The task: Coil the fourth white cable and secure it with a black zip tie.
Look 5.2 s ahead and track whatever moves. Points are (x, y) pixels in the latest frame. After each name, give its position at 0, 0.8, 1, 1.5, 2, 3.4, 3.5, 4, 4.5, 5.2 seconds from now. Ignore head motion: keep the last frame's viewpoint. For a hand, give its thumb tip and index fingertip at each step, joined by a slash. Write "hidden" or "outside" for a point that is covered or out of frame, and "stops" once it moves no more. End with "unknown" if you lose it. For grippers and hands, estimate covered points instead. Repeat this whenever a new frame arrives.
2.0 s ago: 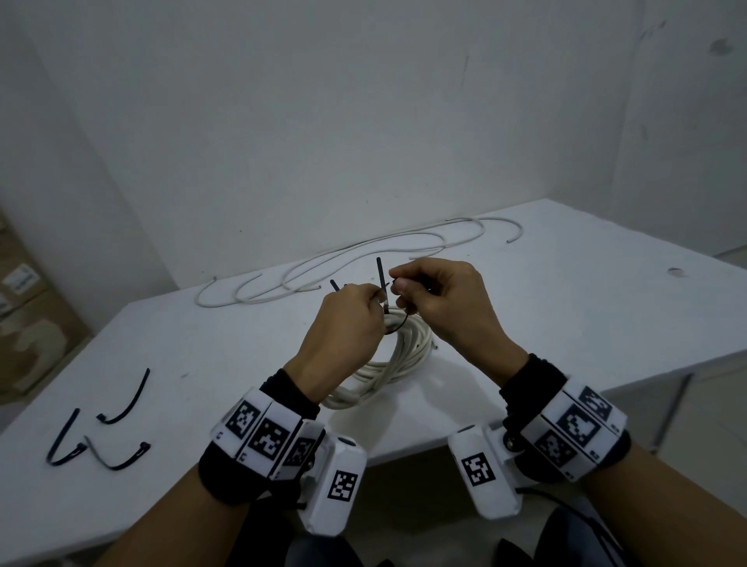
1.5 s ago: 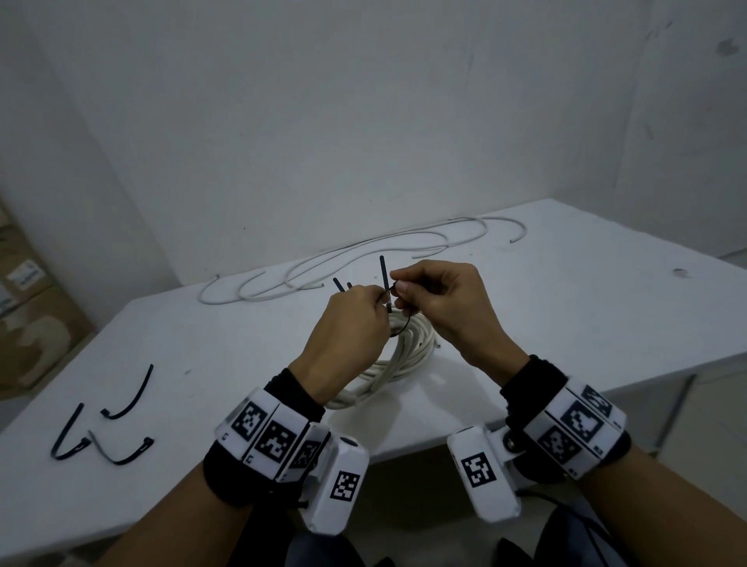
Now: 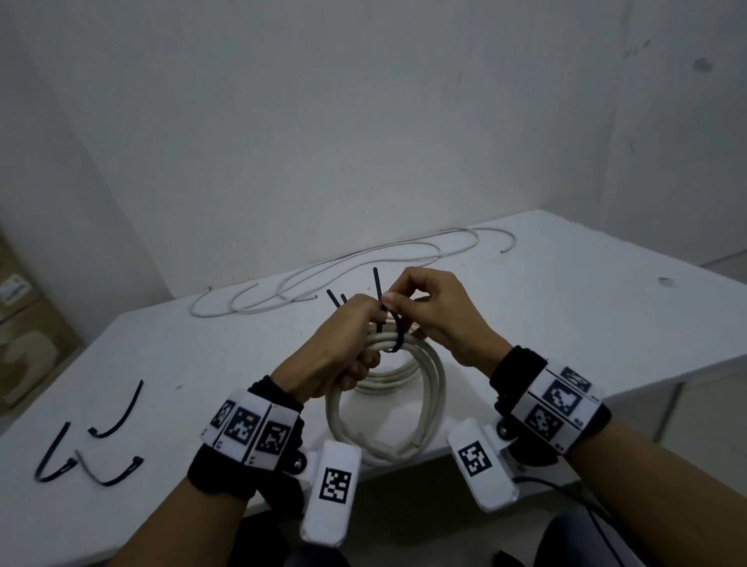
thick white cable: (386, 395) (392, 387) (394, 388) (393, 391) (393, 388) (410, 377) (409, 372) (400, 380) (394, 361) (369, 345)
black zip tie: (397, 327) (389, 312) (395, 322) (381, 303) (375, 295) (398, 299) (401, 294) (382, 289) (338, 287) (338, 275)
left hand: (384, 316)/(387, 338) (394, 303)/(400, 317) (400, 296)/(403, 324) (384, 282)/(388, 314) (384, 281)/(382, 310) (417, 301)/(400, 326) (418, 300)/(402, 319) (398, 299)/(384, 315) (370, 302)/(366, 314) (341, 323)/(327, 336)
right hand: (383, 295)/(390, 305) (386, 276)/(390, 288) (388, 294)/(388, 303) (389, 316)/(396, 325) (381, 334)/(397, 330) (381, 260)/(396, 276) (385, 255)/(400, 271) (384, 259)/(391, 279) (409, 305)/(410, 324) (407, 288)/(394, 314)

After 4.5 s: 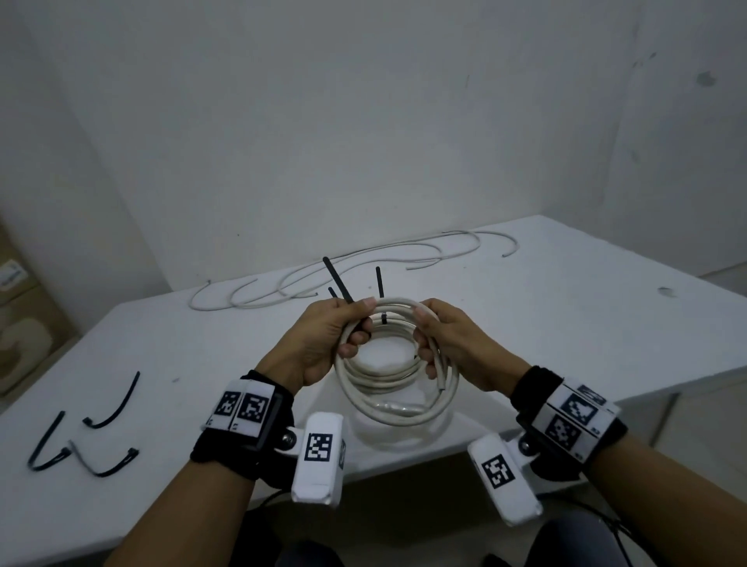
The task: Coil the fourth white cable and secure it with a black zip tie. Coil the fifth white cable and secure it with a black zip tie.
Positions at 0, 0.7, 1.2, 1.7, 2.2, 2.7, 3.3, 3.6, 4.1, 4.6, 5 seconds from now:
thick white cable: (396, 361) (371, 344) (432, 319) (495, 317) (499, 324) stops
black zip tie: (341, 285) (341, 272) (402, 271) (469, 294) (462, 298) stops
thin white cable: (361, 262) (361, 262) (361, 262) (361, 262) (361, 262) (361, 262) (378, 263) (375, 229) (334, 54) (329, 147) (331, 375)
left hand: (374, 301)/(369, 313) (344, 321)/(329, 333) (403, 311)/(396, 324) (482, 330)/(459, 309) (481, 330)/(474, 321) (404, 251)/(395, 254) (358, 253)/(350, 256) (355, 248)/(341, 234) (308, 160)/(263, 124) (266, 245)/(291, 285) (255, 335)/(238, 385)
right hand: (413, 306)/(413, 324) (412, 288)/(397, 314) (468, 306)/(463, 304) (528, 307)/(522, 309) (519, 300)/(519, 290) (455, 263)/(455, 259) (441, 271)/(439, 265) (422, 206)/(422, 210) (367, 46)/(368, 55) (386, 151)/(387, 161) (375, 367)/(377, 312)

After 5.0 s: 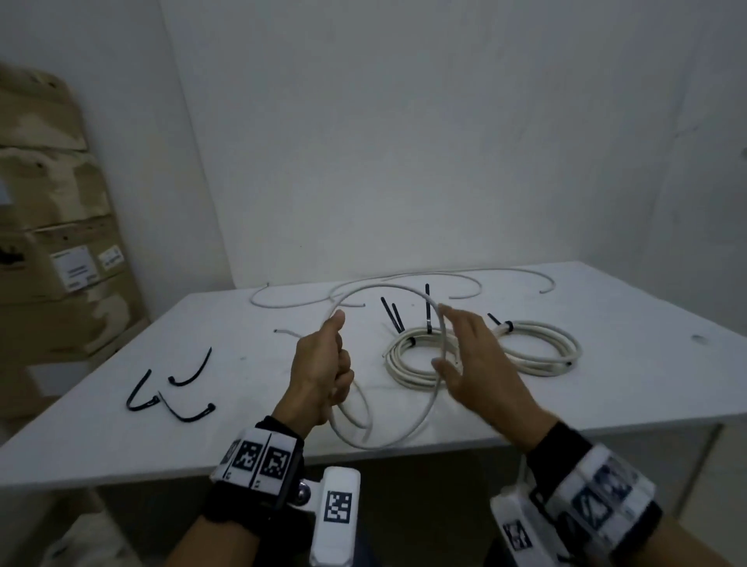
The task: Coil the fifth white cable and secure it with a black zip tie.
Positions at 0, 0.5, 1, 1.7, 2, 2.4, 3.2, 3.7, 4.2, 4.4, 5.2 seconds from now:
thin white cable: (385, 365) (370, 372) (377, 371) (383, 392) (350, 397) (372, 390) (360, 365) (342, 325) (345, 357) (338, 353) (379, 362)
left hand: (340, 314)/(327, 348) (327, 317)/(314, 349) (325, 317)/(330, 336) (360, 331)/(360, 339) (341, 336)/(347, 334) (332, 332)/(342, 336) (360, 284)/(363, 312) (310, 271)/(317, 279) (299, 322)/(304, 328) (298, 323)/(307, 328) (357, 323)/(370, 331)
right hand: (431, 354)/(437, 311) (357, 491)/(357, 460) (372, 434)/(377, 435) (336, 363)/(328, 365) (352, 346)/(358, 345) (361, 333)/(369, 351) (364, 292)/(370, 308) (383, 310)/(399, 318) (380, 342)/(379, 325) (378, 331)/(368, 311) (407, 301)/(392, 309)

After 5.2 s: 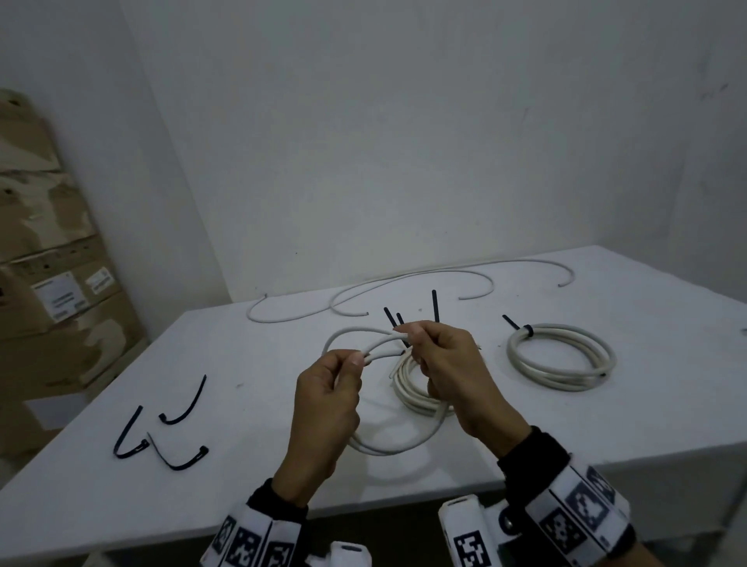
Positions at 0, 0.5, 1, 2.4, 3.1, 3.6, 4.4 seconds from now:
thin white cable: (385, 390) (380, 390) (365, 320) (378, 357) (371, 390) (370, 399) (359, 438)
left hand: (355, 353)/(371, 361) (370, 354)/(369, 350) (322, 289)/(333, 305) (331, 344)/(350, 340) (325, 355)/(347, 358) (327, 357)/(349, 366) (346, 372)/(334, 373)
right hand: (410, 324)/(394, 334) (413, 325)/(406, 351) (391, 284)/(395, 267) (409, 334)/(409, 333) (403, 371)/(413, 355) (398, 363)/(406, 343) (357, 368)/(365, 395)

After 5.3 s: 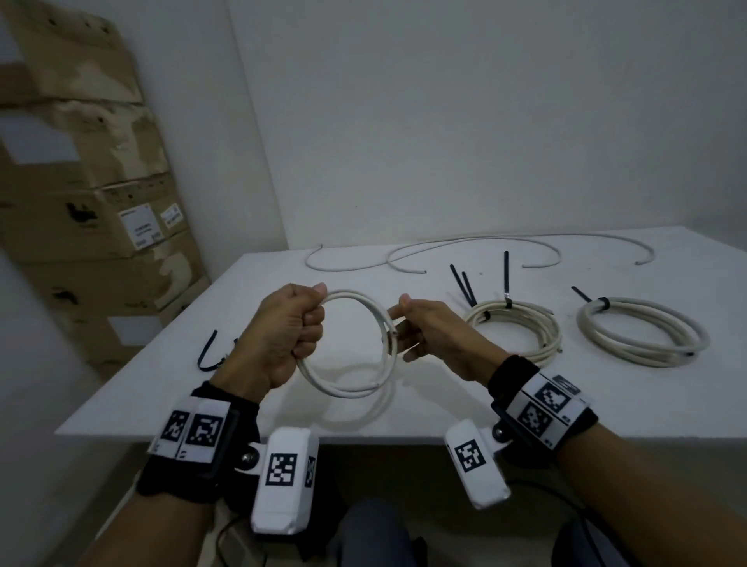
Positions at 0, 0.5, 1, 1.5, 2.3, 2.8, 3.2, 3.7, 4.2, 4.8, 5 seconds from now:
thin white cable: (347, 344) (216, 390) (245, 386) (433, 346) (490, 350) (528, 321) (529, 323) (531, 347) (540, 386) (552, 401) (559, 402)
black zip tie: (254, 384) (254, 384) (311, 387) (444, 353) (500, 309) (547, 295) (547, 297) (537, 314) (536, 320) (551, 298) (555, 303)
left hand: (322, 284)/(306, 299) (189, 323)/(164, 344) (223, 319)/(203, 338) (416, 295)/(416, 297) (502, 283)/(507, 294) (528, 286)/(540, 289) (535, 291)/(543, 291) (539, 299)/(550, 301) (562, 291)/(558, 308) (563, 325)/(559, 337) (572, 322)/(572, 341)
right hand: (399, 295)/(383, 321) (278, 366)/(264, 359) (317, 382)/(316, 379) (474, 403)/(469, 393) (541, 327)/(529, 323) (558, 292)/(566, 268) (563, 292)/(571, 270) (553, 306)/(548, 292) (546, 291)/(548, 296) (563, 245)/(577, 256) (564, 247)/(576, 258)

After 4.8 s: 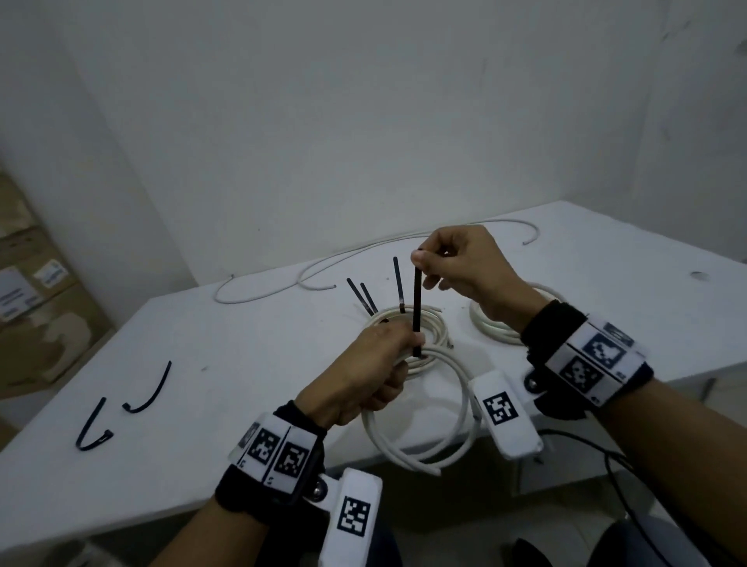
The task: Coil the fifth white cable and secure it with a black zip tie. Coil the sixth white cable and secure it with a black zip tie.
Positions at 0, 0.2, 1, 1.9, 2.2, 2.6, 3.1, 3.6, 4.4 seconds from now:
thin white cable: (421, 409) (424, 410) (403, 380) (396, 323) (403, 328) stops
black zip tie: (417, 304) (421, 308) (364, 287) (391, 262) (391, 277) stops
left hand: (420, 332)/(417, 346) (425, 329)/(423, 350) (378, 315)/(382, 329) (394, 338)/(374, 330) (393, 336)/(370, 334) (395, 318)/(359, 308) (323, 290)/(326, 281) (327, 290)/(320, 291) (319, 175)/(321, 186)
right hand: (411, 254)/(421, 263) (415, 254)/(423, 264) (427, 345)/(417, 339) (427, 320)/(422, 311) (433, 316)/(429, 314) (422, 300)/(434, 282) (433, 256)/(427, 254) (436, 269)/(441, 264) (406, 150)/(413, 157)

